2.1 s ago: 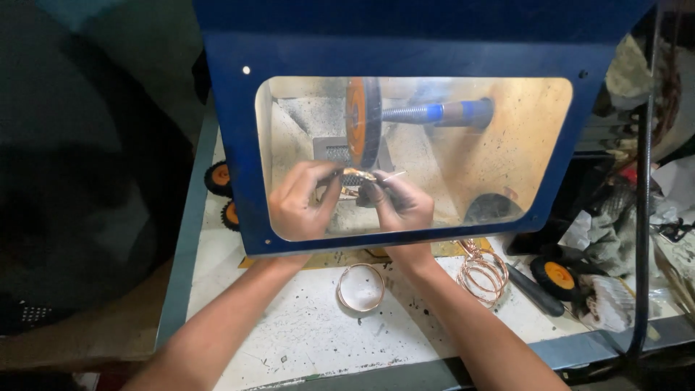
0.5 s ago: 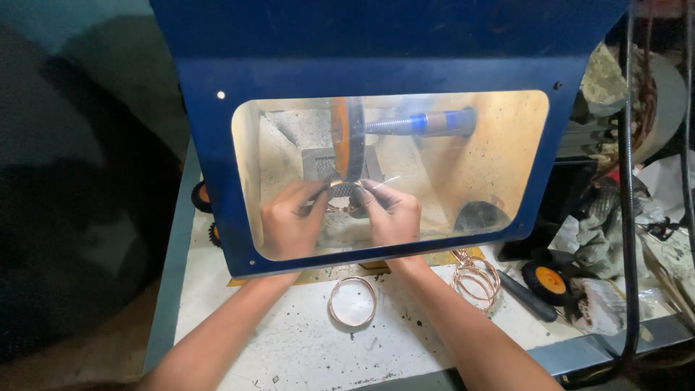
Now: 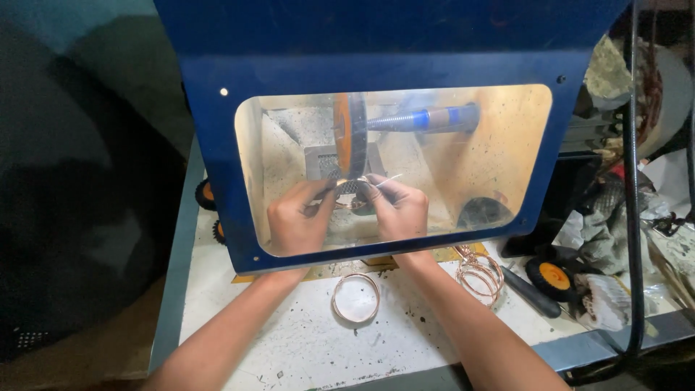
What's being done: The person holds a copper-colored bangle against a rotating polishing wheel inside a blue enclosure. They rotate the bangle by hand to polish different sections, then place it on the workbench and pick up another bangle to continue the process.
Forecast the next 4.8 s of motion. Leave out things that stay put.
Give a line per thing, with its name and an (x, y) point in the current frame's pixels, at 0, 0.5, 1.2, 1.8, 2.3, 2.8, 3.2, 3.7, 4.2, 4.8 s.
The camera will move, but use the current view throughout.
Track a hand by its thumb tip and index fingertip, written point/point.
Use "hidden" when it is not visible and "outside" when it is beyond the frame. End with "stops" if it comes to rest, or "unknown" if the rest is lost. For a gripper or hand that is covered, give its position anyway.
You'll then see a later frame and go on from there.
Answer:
left hand: (334, 193)/(336, 180) (323, 186)/(327, 176) (335, 186)/(338, 181) (335, 181)/(337, 178) (323, 178)/(330, 172) (319, 179)/(325, 169) (324, 173)/(330, 166) (335, 181)/(340, 175) (335, 186)/(335, 177) (323, 187)/(325, 173)
right hand: (358, 183)/(359, 172) (352, 184)/(350, 175) (355, 190)/(354, 180) (353, 188)/(355, 180) (350, 184)/(348, 179) (347, 182)/(347, 178) (349, 187)/(345, 180) (356, 191)/(354, 184) (357, 185)/(355, 182) (350, 182)/(348, 175)

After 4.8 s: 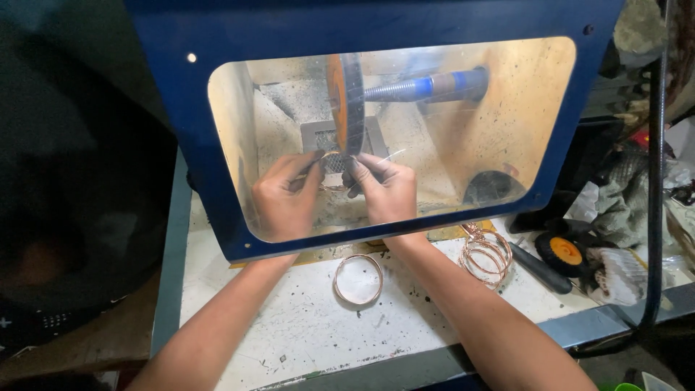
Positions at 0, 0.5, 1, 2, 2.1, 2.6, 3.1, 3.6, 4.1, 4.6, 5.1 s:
copper-colored bangle: (336, 172) (336, 170) (346, 171) (348, 176) (348, 174) (345, 174) (324, 165) (320, 163) (317, 163) (318, 164) (339, 170)
green polishing compound block: hidden hidden hidden hidden hidden hidden (361, 185) (360, 181) (365, 174) (379, 176) hidden
left hand: (319, 166)/(320, 150) (317, 158)/(324, 147) (329, 162)/(338, 157) (335, 166)/(332, 151) (338, 168)/(331, 153) (336, 168)/(326, 153) (320, 168)/(311, 149) (316, 170)/(316, 155) (313, 168)/(314, 156) (316, 168)/(312, 155) (321, 166)/(324, 153)
right hand: (347, 159)/(345, 152) (346, 163)/(343, 150) (353, 173)/(349, 164) (355, 159)/(350, 152) (358, 155)/(353, 150) (354, 160)/(354, 153) (369, 201)/(366, 174) (344, 192)/(351, 167) (337, 175)/(358, 154) (369, 182)/(376, 161) (352, 169)/(345, 160)

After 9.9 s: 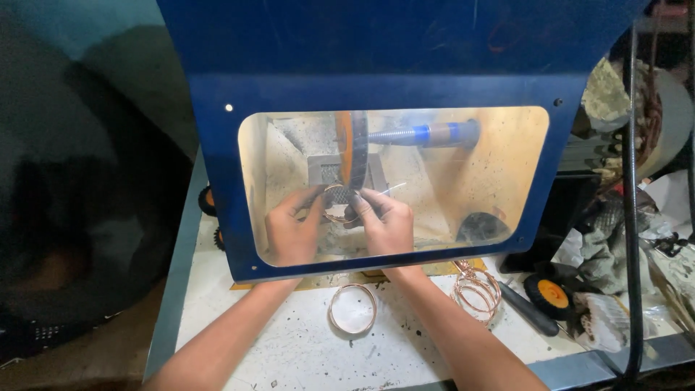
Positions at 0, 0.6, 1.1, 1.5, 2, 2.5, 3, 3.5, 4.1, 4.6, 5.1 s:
copper-colored bangle: (340, 204) (340, 202) (354, 205) (346, 204) (339, 201) (353, 210) (340, 206) (336, 203) (339, 206) (349, 202) (346, 203)
left hand: (322, 198)/(322, 185) (324, 194)/(326, 183) (339, 198)/(343, 190) (331, 196)/(337, 187) (322, 190)/(325, 181) (336, 196)/(337, 187) (324, 193)/(326, 182) (319, 192)/(318, 179) (328, 196)/(328, 182) (331, 198)/(334, 188) (331, 195)/(334, 186)
right hand: (350, 195)/(349, 188) (353, 199)/(349, 188) (361, 194)/(359, 187) (352, 198)/(352, 189) (346, 198)/(343, 187) (363, 203)/(353, 203) (352, 198)/(342, 196) (346, 197)/(341, 191) (346, 207)/(341, 200) (353, 206)/(354, 196) (355, 202)/(353, 191)

